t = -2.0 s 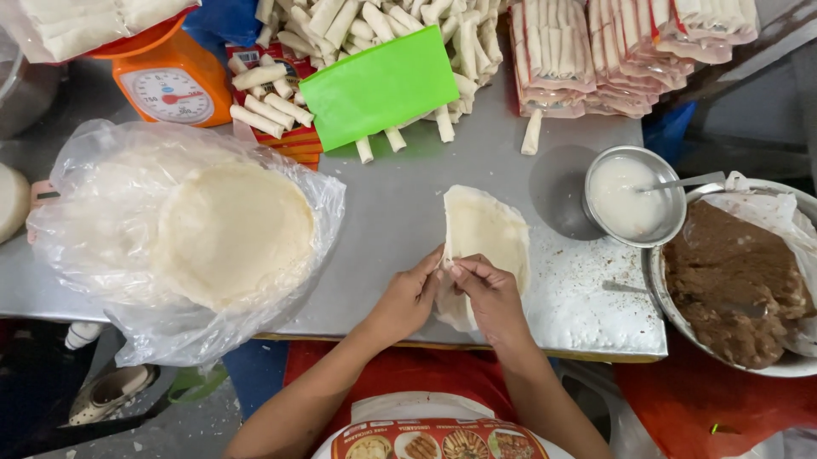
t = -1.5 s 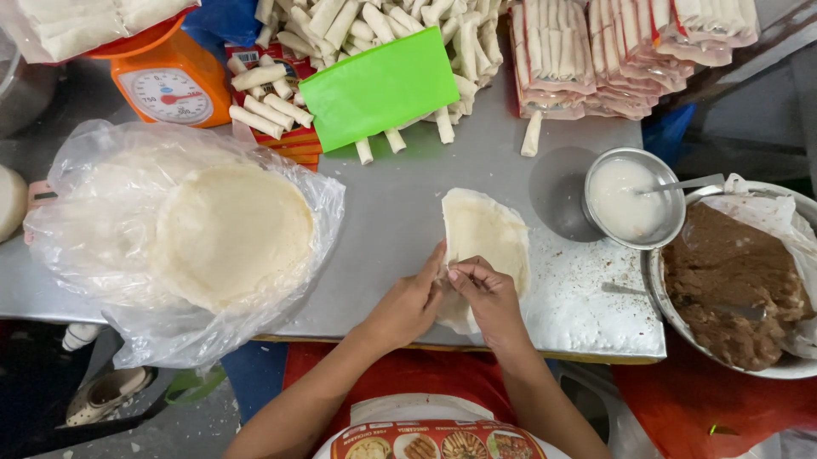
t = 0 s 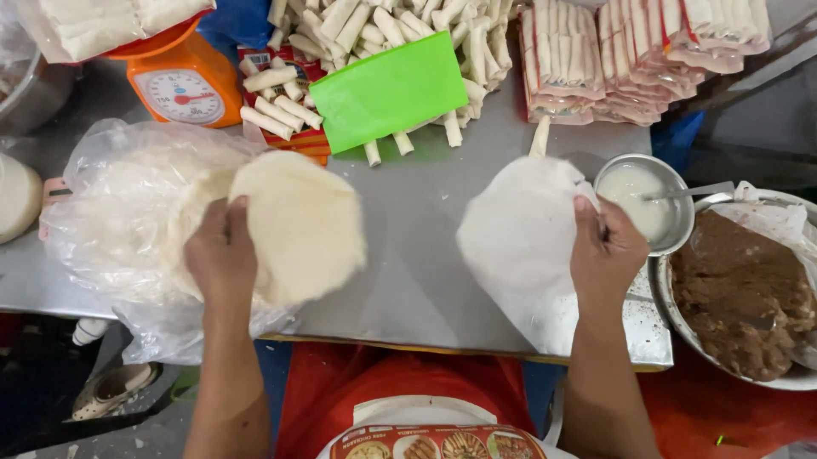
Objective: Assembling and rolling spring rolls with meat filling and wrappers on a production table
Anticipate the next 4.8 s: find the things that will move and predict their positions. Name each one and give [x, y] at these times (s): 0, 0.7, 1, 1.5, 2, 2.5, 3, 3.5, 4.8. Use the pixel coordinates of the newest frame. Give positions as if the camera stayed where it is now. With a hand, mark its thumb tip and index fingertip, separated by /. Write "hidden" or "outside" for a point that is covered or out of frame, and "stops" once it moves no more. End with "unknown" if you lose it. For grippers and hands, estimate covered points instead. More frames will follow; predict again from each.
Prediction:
thin wrapper / spring roll: [526, 227] [489, 244] [466, 260] [469, 264] [473, 261] [466, 265] [475, 264] stops
small stack of round wrappers: [299, 227] [275, 228] stops
metal fork: [746, 320] [746, 320] [746, 320] [746, 320] [746, 320] [746, 320] [746, 320] hidden [513, 283]
left hand: [256, 204]/[248, 203] [472, 310]/[466, 294] [439, 315]/[438, 298] [442, 313]/[448, 312] [443, 318]/[448, 304] [444, 311]/[456, 312] [441, 317]/[455, 310] [447, 316]/[461, 306] [444, 316]/[452, 319]
right hand: [576, 204]/[567, 219] [614, 207]/[632, 194] [475, 262]/[490, 218] [446, 243]/[463, 206] [588, 197]/[606, 179] [450, 237]/[459, 197] [612, 294]/[600, 268] [785, 317]/[795, 306] [556, 297]/[523, 290]

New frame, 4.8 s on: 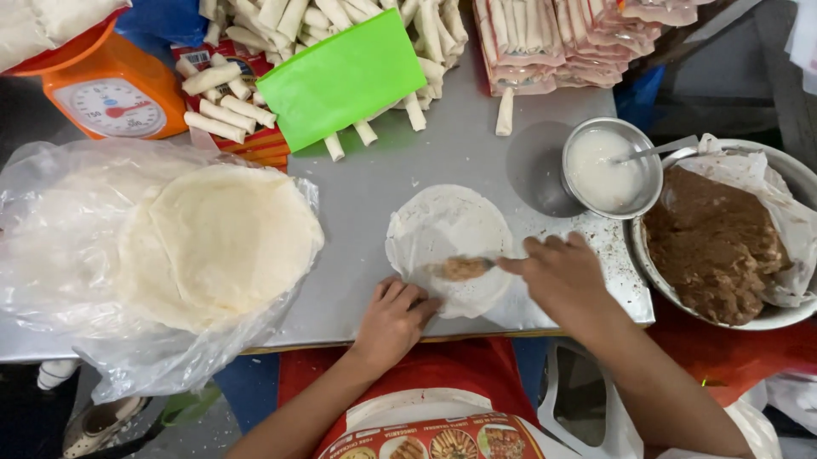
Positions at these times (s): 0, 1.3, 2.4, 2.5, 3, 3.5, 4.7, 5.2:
thin wrapper / spring roll: [449, 249] [448, 248] [461, 227] [461, 227] [448, 227] [451, 231] [449, 222] [450, 215]
metal fork: [492, 264] [497, 246] hidden hidden [684, 269] stops
left hand: [427, 306]/[436, 307] [428, 302]/[441, 300] [454, 244]/[437, 233] [452, 239]/[433, 213] [451, 262]/[459, 251] [407, 258]/[415, 244] [436, 252]/[445, 232] [442, 234]/[447, 228]
right hand: [536, 273]/[503, 270] [547, 274]/[516, 260] [688, 266]/[685, 262] [627, 239]/[625, 223] [483, 269]/[474, 255] [494, 278]/[478, 253] [454, 260]/[452, 232] [460, 238]/[452, 224]

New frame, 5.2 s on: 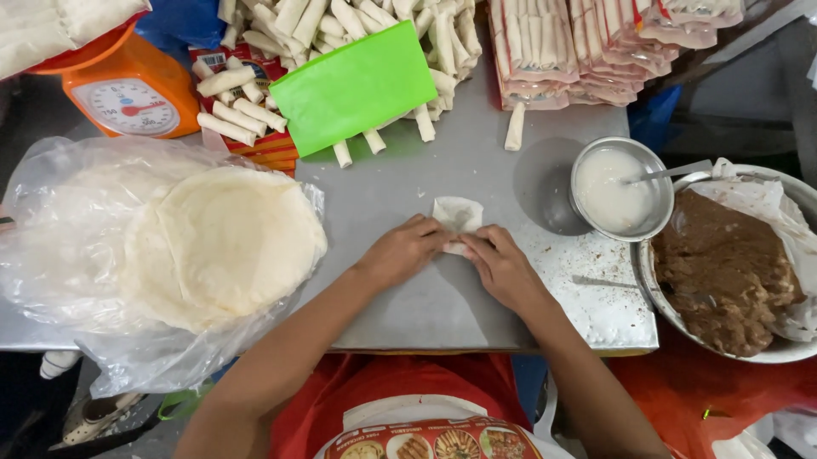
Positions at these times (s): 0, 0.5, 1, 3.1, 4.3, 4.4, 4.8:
thin wrapper / spring roll: [457, 227] [461, 219] [462, 206] [489, 195] stops
plastic pack of spring rolls: [61, 28] [61, 28] [61, 28] [53, 108] [419, 238] stops
left hand: [448, 245]/[452, 240] [454, 234]/[455, 229] [459, 202]/[452, 199] [55, 79]/[87, 112] [429, 292]/[417, 253] [439, 283]/[417, 238] [444, 273]/[435, 233]
right hand: [465, 250]/[458, 236] [469, 234]/[464, 226] [473, 205]/[479, 206] [495, 286]/[490, 270] [448, 294]/[443, 297] [448, 293]/[444, 294] [459, 290]/[453, 280]

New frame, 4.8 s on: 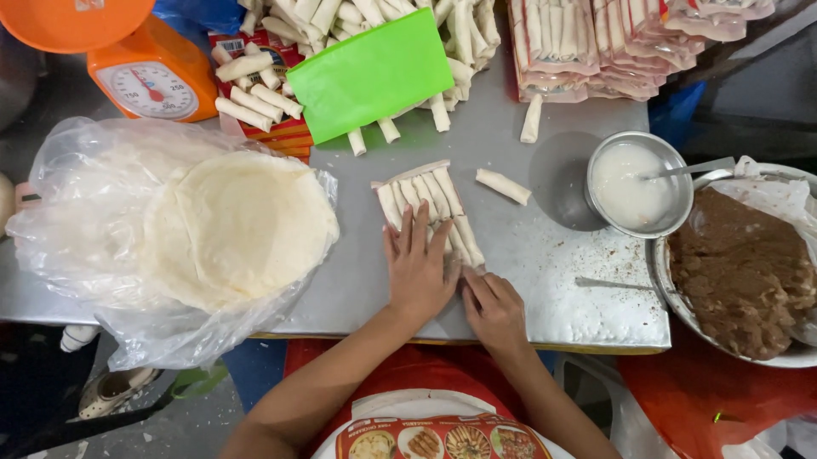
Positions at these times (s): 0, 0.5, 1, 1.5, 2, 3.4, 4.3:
thin wrapper / spring roll: [503, 186] [503, 186] [502, 187] [476, 305] hidden hidden hidden
left hand: [454, 263]/[447, 223] [447, 257]/[445, 225] [449, 254]/[445, 223] [447, 259]/[448, 223] [445, 265]/[447, 222] [432, 286]/[425, 239] [402, 314]/[396, 273]
right hand: [469, 281]/[463, 270] [463, 285]/[469, 279] [518, 205]/[526, 179] [483, 333]/[485, 322] [461, 282]/[459, 275] [444, 277]/[445, 238] [419, 298]/[424, 249]

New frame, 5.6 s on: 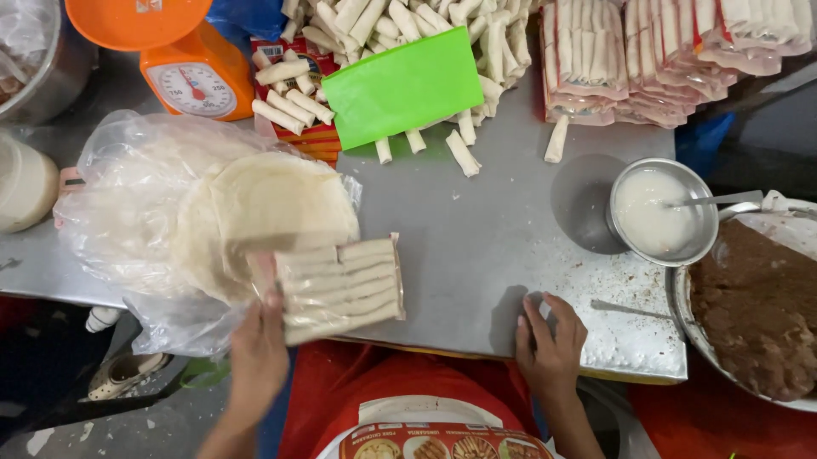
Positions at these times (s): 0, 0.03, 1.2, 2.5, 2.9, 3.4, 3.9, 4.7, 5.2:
plastic pack of spring rolls: [332, 289] [326, 280] [128, 2] outside outside [602, 38] stops
green plastic sheet: [402, 88] [402, 88] [402, 88] [402, 88] [402, 88] [402, 88] [452, 147] [469, 250] [469, 250]
spring roll: [557, 140] [557, 140] [557, 140] [557, 140] [557, 140] [557, 140] [557, 140] [566, 131] [532, 174]
bunch of three spring rolls: [291, 110] [291, 110] [291, 110] [291, 110] [291, 110] [291, 110] [291, 110] [305, 114] [358, 149]
left hand: [258, 307]/[281, 309] [242, 300]/[262, 283] outside/[28, 4] outside outside [536, 114]/[543, 97] [422, 198]/[444, 191] [295, 125]/[316, 99] [351, 177]/[369, 136]
right hand: [522, 316]/[524, 299] [523, 316]/[524, 299] [528, 312]/[523, 298] [532, 313]/[524, 298] [533, 318]/[525, 301] [532, 319]/[527, 303] [540, 307]/[538, 294] [549, 148]/[581, 123] [539, 198]/[538, 179]

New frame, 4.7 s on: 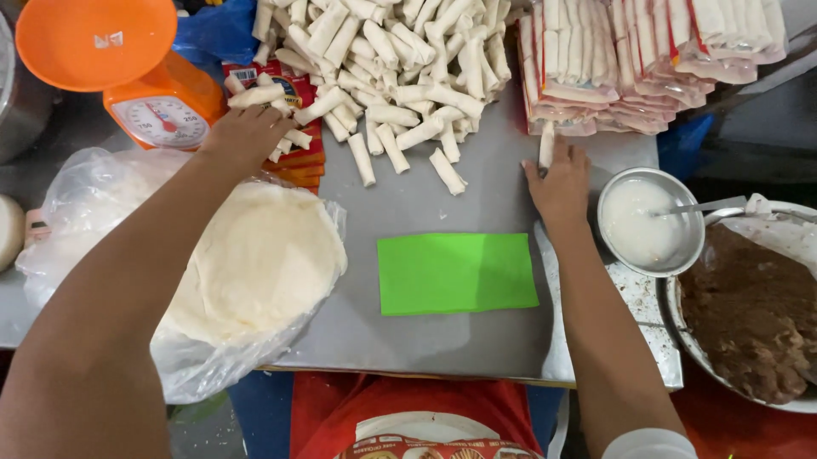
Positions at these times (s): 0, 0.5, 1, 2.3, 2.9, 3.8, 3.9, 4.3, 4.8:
spring roll: [448, 172] [448, 172] [448, 172] [448, 172] [425, 270] [413, 269] [401, 267] [393, 257] [393, 257]
spring roll: [546, 145] [513, 194] [470, 267] [423, 272] [422, 281] [413, 283] [402, 280] [394, 270] [394, 270]
bunch of three spring rolls: [278, 140] [334, 178] [425, 293] [423, 299] [424, 306] [418, 307] [407, 306] [397, 296] [397, 296]
spring roll: [420, 133] [420, 133] [420, 133] [420, 133] [420, 133] [420, 133] [407, 252] [390, 245] [390, 245]
spring roll: [361, 159] [361, 159] [361, 159] [361, 159] [361, 159] [361, 159] [361, 159] [361, 159] [392, 204]
pair of spring rolls: hidden hidden hidden hidden hidden hidden hidden [452, 100] [450, 206]
left hand: [270, 150]/[289, 124] [329, 205]/[345, 162] [412, 312]/[406, 273] [433, 320]/[427, 272] [433, 328]/[429, 274] [406, 305]/[374, 245] [390, 292]/[368, 242] [370, 178]/[338, 148] [372, 222]/[377, 197]
right hand: [530, 162]/[561, 136] [521, 217]/[520, 198] [472, 286]/[469, 266] [449, 218]/[445, 200] [452, 223]/[429, 215] [443, 269]/[446, 232] [417, 281]/[429, 236] [423, 106]/[487, 50] [465, 222]/[450, 189]

